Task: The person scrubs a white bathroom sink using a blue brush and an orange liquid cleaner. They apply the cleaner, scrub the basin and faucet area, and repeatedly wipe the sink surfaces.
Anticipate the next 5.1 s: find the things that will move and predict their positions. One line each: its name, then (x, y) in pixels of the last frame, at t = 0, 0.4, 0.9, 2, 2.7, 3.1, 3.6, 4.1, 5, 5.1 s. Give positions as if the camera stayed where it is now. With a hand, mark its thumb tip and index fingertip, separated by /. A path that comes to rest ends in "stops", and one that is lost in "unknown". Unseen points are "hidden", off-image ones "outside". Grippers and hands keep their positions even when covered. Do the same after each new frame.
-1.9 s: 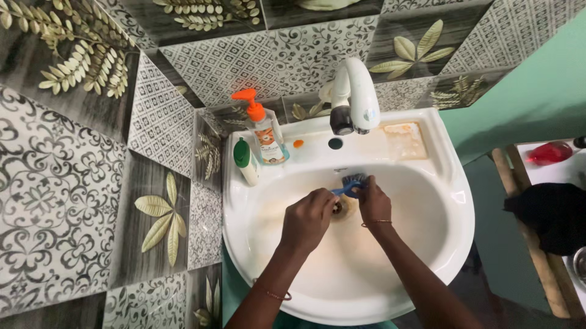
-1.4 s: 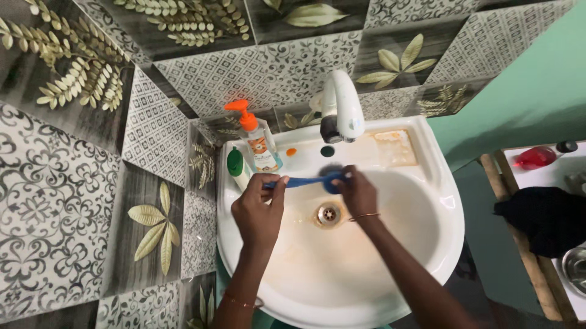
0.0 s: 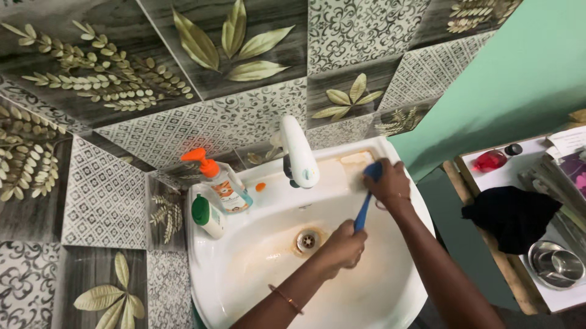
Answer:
blue scrub brush: (365, 206) (361, 185) (376, 211) (317, 228) (260, 259) (260, 268) (273, 255) (279, 251) (295, 247) (288, 241)
clear soap bottle with orange pump: (224, 186) (224, 186) (224, 186) (224, 186) (220, 189) (221, 213) (392, 183) (374, 156) (366, 160) (366, 160)
left hand: (364, 230)/(361, 234) (362, 212)/(361, 214) (371, 239)/(368, 242) (338, 255)/(333, 262) (255, 288)/(268, 292) (257, 290)/(269, 294) (271, 279)/(282, 284) (280, 274)/(289, 278) (295, 268)/(288, 248) (274, 261)/(281, 245)
right hand: (363, 179)/(380, 161) (359, 159)/(369, 137) (378, 185)/(397, 169) (295, 201)/(307, 178) (216, 221)/(227, 180) (210, 233)/(215, 201) (373, 198)/(381, 193) (356, 166)/(375, 149) (282, 222)/(272, 204) (283, 210)/(278, 194)

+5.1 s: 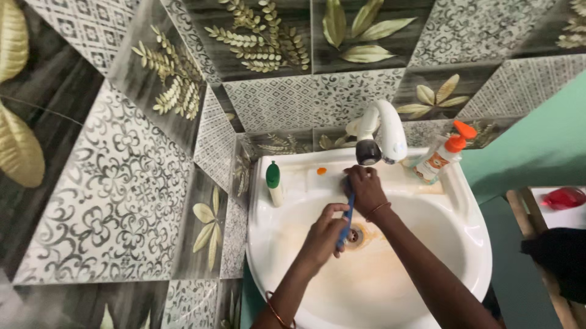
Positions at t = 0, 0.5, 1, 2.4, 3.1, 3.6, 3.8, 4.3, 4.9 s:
blue scrub brush: (349, 212) (317, 195) (308, 199) (305, 254) (301, 278) (302, 178) (281, 186) (281, 177) (282, 181)
white bottle with green cap: (274, 184) (274, 184) (274, 184) (395, 194) (412, 164) (401, 165) stops
left hand: (343, 219)/(347, 210) (300, 190)/(298, 198) (291, 194)/(288, 202) (394, 203)/(410, 185) (395, 203)/(395, 176) (284, 181)/(288, 175) (259, 170)/(267, 181) (252, 166)/(262, 175) (269, 154)/(278, 169)
right hand: (346, 187)/(345, 171) (325, 186)/(328, 178) (321, 184)/(323, 176) (316, 198)/(316, 187) (315, 198)/(315, 188) (314, 168)/(320, 158) (287, 190)/(292, 178) (287, 181)/(294, 164) (293, 191)/(289, 181)

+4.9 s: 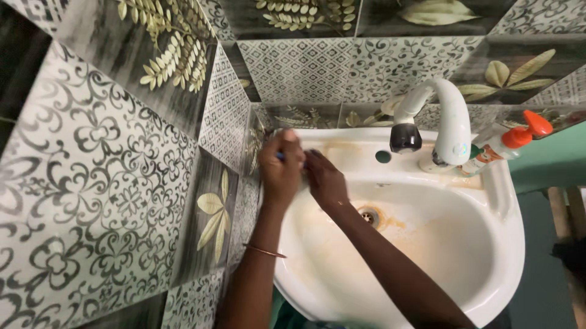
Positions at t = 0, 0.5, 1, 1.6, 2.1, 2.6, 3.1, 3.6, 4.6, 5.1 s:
blue scrub brush: (300, 162) (293, 163) (320, 153) (295, 163) (299, 141) (296, 149) (326, 138) (277, 144) (313, 240) (339, 222)
left hand: (290, 135)/(298, 152) (293, 137)/(299, 149) (342, 125)/(330, 139) (318, 101)/(313, 127) (265, 109)/(277, 129) (274, 101)/(283, 125) (286, 102)/(297, 125) (264, 102)/(275, 118) (316, 185)/(318, 206) (350, 201)/(346, 211)
right hand: (309, 170)/(306, 160) (293, 162)/(294, 150) (288, 172)/(291, 165) (285, 190)/(290, 178) (314, 154)/(312, 141) (305, 168)/(306, 153) (349, 148)/(347, 139) (285, 163)/(287, 144) (308, 278)/(313, 274) (323, 246)/(327, 228)

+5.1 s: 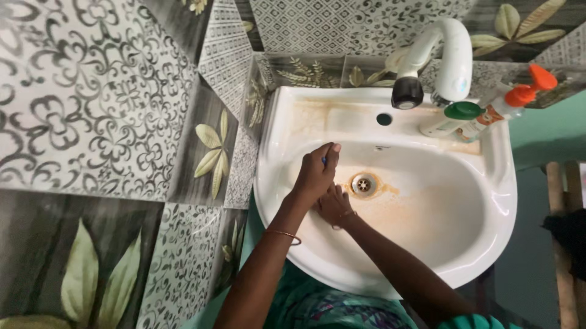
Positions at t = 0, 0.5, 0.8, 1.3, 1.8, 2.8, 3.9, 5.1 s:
blue scrub brush: (328, 178) (352, 186) (341, 169) (342, 167) (344, 163) (329, 177) (365, 214) (307, 210)
left hand: (336, 149)/(333, 161) (344, 150)/(343, 166) (333, 145)/(333, 160) (340, 131)/(340, 147) (344, 128)/(342, 144) (357, 132)/(353, 142) (354, 161)/(354, 176) (307, 132)/(310, 146)
right hand: (312, 205)/(317, 189) (364, 209)/(367, 192) (347, 183)/(352, 169) (348, 184)/(355, 173) (348, 181)/(357, 169) (299, 214)/(310, 198) (368, 244)/(373, 228) (310, 256)/(308, 242)

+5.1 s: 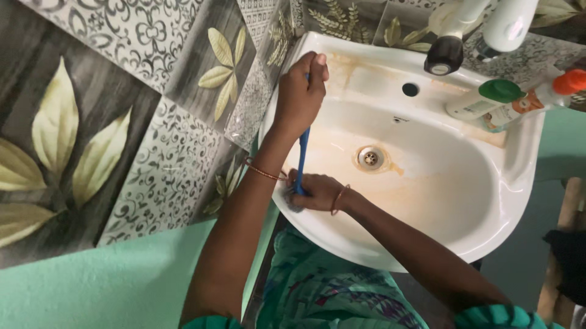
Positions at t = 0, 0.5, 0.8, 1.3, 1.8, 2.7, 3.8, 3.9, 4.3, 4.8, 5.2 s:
blue scrub brush: (302, 151) (394, 193) (331, 177) (384, 186) (380, 188) (374, 189) (386, 173) (367, 180) (376, 176) (351, 156) (319, 166)
left hand: (320, 61)/(320, 81) (360, 136)/(364, 151) (316, 104)/(322, 121) (373, 139)/(373, 155) (380, 150)/(378, 165) (352, 184)/(353, 181) (373, 175)/(365, 173) (355, 179)/(348, 175) (363, 177)/(358, 176) (343, 158)/(342, 157) (306, 168)/(312, 157)
right hand: (295, 201)/(296, 189) (419, 240)/(426, 235) (335, 220)/(338, 216) (390, 211)/(397, 197) (387, 204)/(392, 191) (384, 202)/(388, 179) (387, 175)/(376, 167) (366, 180)/(357, 177) (377, 179)/(367, 176) (351, 162)/(340, 159) (319, 173)/(308, 167)

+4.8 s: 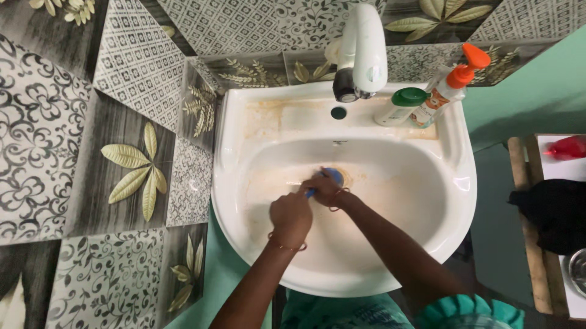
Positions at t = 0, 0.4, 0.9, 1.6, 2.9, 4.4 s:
blue scrub brush: (312, 191) (284, 212) (279, 200) (261, 188) (278, 221) (294, 205)
left hand: (302, 201)/(302, 199) (268, 224)/(272, 209) (261, 214)/(259, 208) (244, 217)/(242, 210) (267, 191)/(252, 194) (273, 195)/(271, 195)
right hand: (316, 192)/(305, 194) (289, 215)/(275, 213) (301, 199)/(292, 180) (276, 177)/(273, 163) (292, 244)/(288, 233) (317, 215)/(323, 213)

